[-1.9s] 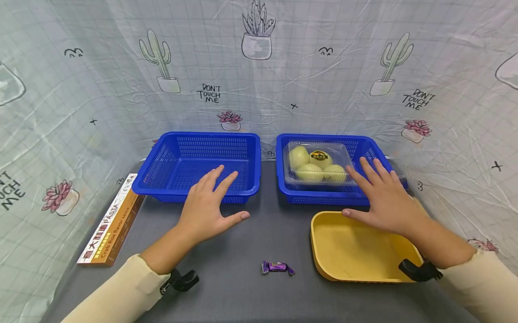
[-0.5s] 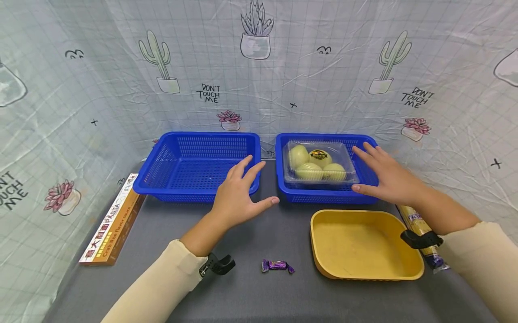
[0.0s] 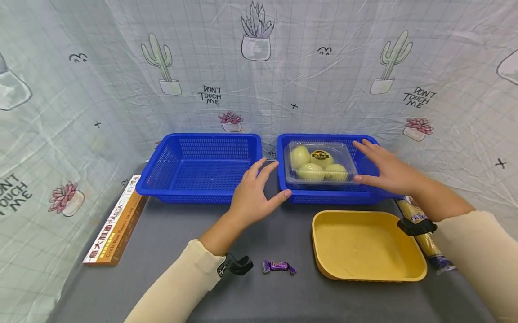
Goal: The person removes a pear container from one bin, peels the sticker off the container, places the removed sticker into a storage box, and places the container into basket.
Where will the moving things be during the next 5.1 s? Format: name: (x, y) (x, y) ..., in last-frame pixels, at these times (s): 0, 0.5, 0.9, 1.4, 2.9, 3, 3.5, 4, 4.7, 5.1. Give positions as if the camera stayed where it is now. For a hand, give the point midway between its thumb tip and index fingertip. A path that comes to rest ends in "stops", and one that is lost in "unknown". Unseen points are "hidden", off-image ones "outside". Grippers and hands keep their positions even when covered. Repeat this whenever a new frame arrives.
left hand: (283, 176) (294, 178) (291, 178) stops
right hand: (354, 161) (354, 154) (355, 147) (351, 142) (342, 147) (341, 149) (341, 150) (340, 148) (343, 143) (343, 143)

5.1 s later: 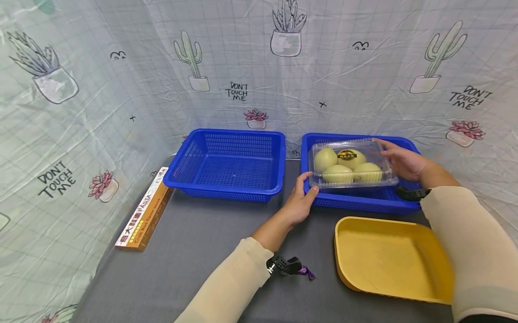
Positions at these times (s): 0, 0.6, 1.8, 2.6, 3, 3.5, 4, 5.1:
clear plastic container of pears: (350, 164) (352, 162) (365, 157) (364, 162) (348, 163) (327, 172) (305, 175) (241, 202)
black and yellow round sticker: (347, 154) (347, 152) (363, 143) (365, 146) (348, 148) (328, 158) (304, 163) (241, 189)
left hand: (314, 179) (314, 179) (317, 169) (315, 157) (300, 156) (276, 162) (252, 172) (186, 200)
right hand: (375, 145) (379, 142) (397, 140) (405, 144) (390, 147) (371, 155) (347, 157) (281, 180)

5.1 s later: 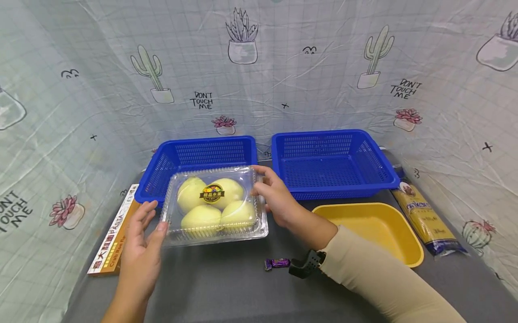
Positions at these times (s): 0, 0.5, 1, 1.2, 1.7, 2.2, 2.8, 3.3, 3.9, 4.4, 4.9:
clear plastic container of pears: (215, 205) (200, 227) (198, 242) (197, 247) stops
black and yellow round sticker: (212, 193) (197, 214) (196, 229) (195, 235) (195, 239) (194, 239) (194, 239) stops
left hand: (158, 211) (146, 237) (145, 251) (147, 255) (147, 258) (147, 257) (153, 258) stops
right hand: (250, 179) (236, 198) (233, 214) (231, 220) (230, 226) (228, 225) (227, 222) (220, 227) (204, 233) (197, 240) (197, 238)

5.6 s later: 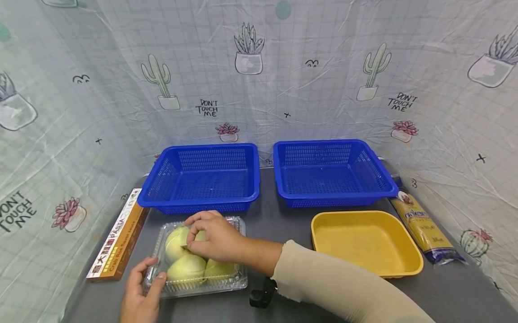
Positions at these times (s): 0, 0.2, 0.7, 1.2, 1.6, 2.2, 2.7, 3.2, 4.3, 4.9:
black and yellow round sticker: (188, 248) (186, 249) (213, 241) (243, 233) (257, 229) (293, 219) (322, 221) (345, 227) (340, 254) (336, 253)
right hand: (188, 246) (186, 243) (214, 233) (244, 225) (260, 221) (297, 213) (325, 215) (349, 220) (341, 246) (341, 242)

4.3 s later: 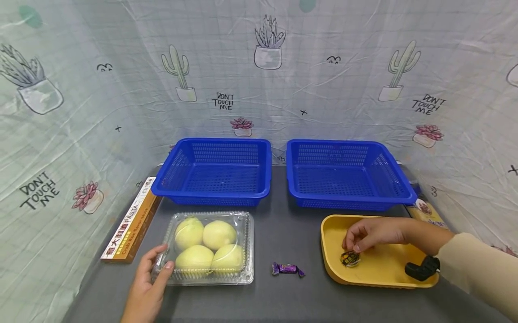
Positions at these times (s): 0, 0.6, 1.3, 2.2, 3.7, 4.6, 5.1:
left hand: (166, 254) (167, 254) (161, 237) (149, 190) (164, 183) stops
right hand: (351, 250) (352, 247) (344, 242) (304, 224) (240, 226) (236, 225) (236, 225)

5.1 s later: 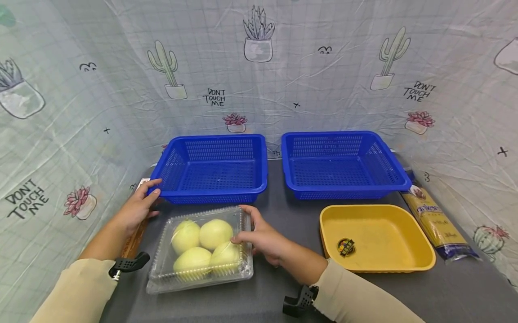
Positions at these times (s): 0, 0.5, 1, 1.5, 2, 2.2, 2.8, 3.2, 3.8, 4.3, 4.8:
clear plastic container of pears: (203, 249) (205, 240) (209, 225) (220, 194) (221, 167) (217, 157) (214, 154) (213, 159) (213, 163) (210, 162) (208, 161)
right hand: (233, 222) (239, 216) (247, 201) (258, 173) (258, 149) (253, 140) (244, 137) (239, 140) (235, 143) stops

